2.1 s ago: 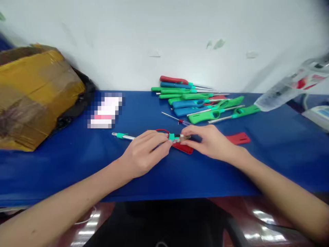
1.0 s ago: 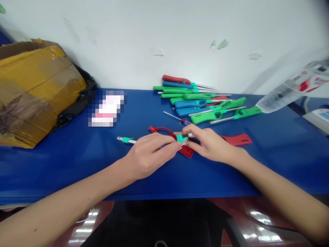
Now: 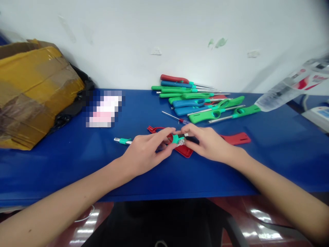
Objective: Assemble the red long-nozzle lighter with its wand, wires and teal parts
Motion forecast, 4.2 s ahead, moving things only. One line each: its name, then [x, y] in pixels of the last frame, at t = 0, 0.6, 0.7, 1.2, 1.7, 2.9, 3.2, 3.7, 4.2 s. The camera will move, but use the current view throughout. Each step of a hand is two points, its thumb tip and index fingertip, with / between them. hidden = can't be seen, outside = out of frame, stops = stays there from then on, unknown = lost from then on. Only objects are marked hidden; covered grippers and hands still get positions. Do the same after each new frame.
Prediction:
teal plastic trigger: [176, 139] [170, 133] [168, 132] [168, 133] [167, 133] [167, 133] [168, 134] [167, 133] [164, 128]
clear lighter fuel tank: [188, 139] [186, 134] stops
metal wand with teal collar: [126, 142] [123, 139] [122, 139] stops
black piezo igniter with wires: [183, 135] [177, 130] [176, 128] [173, 129] [174, 130] [174, 130] [174, 130] [174, 129] [170, 125]
left hand: [173, 145]/[176, 132] [170, 140]/[174, 129] [169, 138]/[173, 128] [168, 138]/[172, 129] [167, 139]/[171, 129] [168, 139]/[172, 129] [168, 139]/[173, 129] [167, 138]/[172, 128] [165, 133]/[167, 125]
right hand: [184, 141]/[181, 137] [183, 138]/[181, 134] [184, 137]/[181, 134] [185, 136]/[178, 133] [185, 137]/[178, 130] [184, 138]/[182, 133] [184, 138]/[182, 133] [185, 136]/[182, 133] [187, 133]/[181, 132]

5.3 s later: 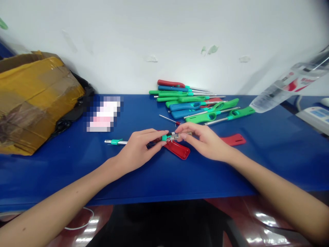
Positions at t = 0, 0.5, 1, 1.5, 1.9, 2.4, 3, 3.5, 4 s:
clear lighter fuel tank: [183, 136] [180, 137] [179, 137] [180, 136] [180, 135] [179, 137] [178, 138] stops

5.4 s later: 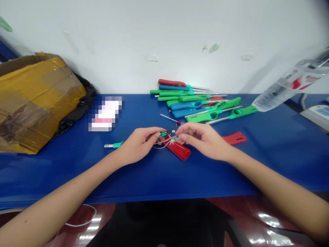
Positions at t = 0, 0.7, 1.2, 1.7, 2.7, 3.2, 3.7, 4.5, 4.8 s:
teal plastic trigger: [162, 134] [160, 135] [153, 127] [145, 126] hidden hidden hidden hidden hidden
metal wand with teal collar: [118, 145] [117, 145] [109, 144] [109, 144] [109, 144] [113, 148] [112, 149] [103, 152] [103, 152]
red lighter shell half with trigger guard: [174, 147] [174, 147] [174, 147] [174, 147] [171, 141] [172, 139] [174, 142] stops
black piezo igniter with wires: [171, 132] [170, 134] [167, 134] [167, 134] [167, 134] [167, 135] [168, 134] [162, 130] [165, 133]
left hand: [161, 134]/[168, 131] [161, 137]/[167, 132] [155, 131]/[157, 124] [148, 129]/[146, 126] [160, 143]/[163, 137] [167, 141]/[170, 137] [167, 137]/[167, 136] [165, 134]/[165, 132] [163, 137]/[168, 134]
right hand: [180, 136]/[176, 136] [179, 138]/[176, 138] [179, 144]/[178, 143] [183, 144]/[182, 139] [184, 139]/[183, 136] [183, 138]/[180, 137] stops

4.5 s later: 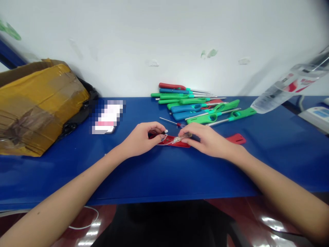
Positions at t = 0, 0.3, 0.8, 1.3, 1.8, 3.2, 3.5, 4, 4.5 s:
black piezo igniter with wires: [163, 132] [166, 135] [169, 137] [169, 137] [169, 138] [169, 137] [169, 136] [162, 130] [163, 129]
left hand: [166, 136]/[166, 134] [164, 139]/[169, 136] [167, 141]/[175, 138] [166, 140]/[174, 137] [167, 141]/[174, 138] [168, 141]/[174, 136] [166, 139]/[172, 135] [165, 135]/[164, 130] [167, 133]/[165, 131]
right hand: [183, 140]/[180, 139] [184, 140]/[180, 139] [182, 140]/[179, 137] [184, 135]/[177, 135] [182, 138]/[180, 137] [183, 131]/[180, 132] [184, 130]/[181, 132] [183, 135]/[180, 133] [182, 137]/[179, 135]

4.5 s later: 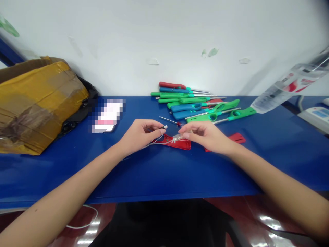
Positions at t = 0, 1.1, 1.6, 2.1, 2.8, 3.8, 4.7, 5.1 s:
teal plastic trigger: hidden hidden hidden hidden [135, 141] [148, 142] [167, 138] [168, 139]
black piezo igniter with wires: [163, 128] [168, 138] [169, 138] [168, 134] [167, 135] [167, 135] [170, 136] hidden
left hand: [167, 132]/[165, 130] [170, 141]/[174, 138] [169, 140]/[172, 138] [164, 135]/[170, 132] [149, 155]/[147, 140] [147, 142]/[152, 142] [170, 145]/[172, 136] [169, 143]/[173, 134]
right hand: [182, 136]/[179, 134] [182, 136]/[179, 134] [182, 137]/[180, 133] [181, 145]/[178, 143] [184, 143]/[182, 141] [183, 142]/[181, 142] [182, 139]/[178, 137] [182, 139]/[180, 138]

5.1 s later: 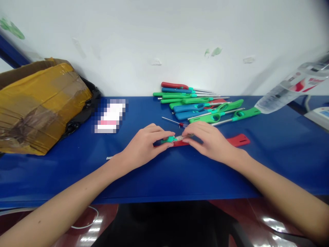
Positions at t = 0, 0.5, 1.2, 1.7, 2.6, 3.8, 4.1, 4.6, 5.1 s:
left hand: [172, 144]/[176, 135] [170, 144]/[177, 136] [172, 142]/[174, 137] [175, 144]/[176, 140] [169, 138]/[169, 138] [171, 139]/[173, 137] [173, 144]/[174, 137] [173, 147]/[174, 140] [173, 146]/[172, 143]

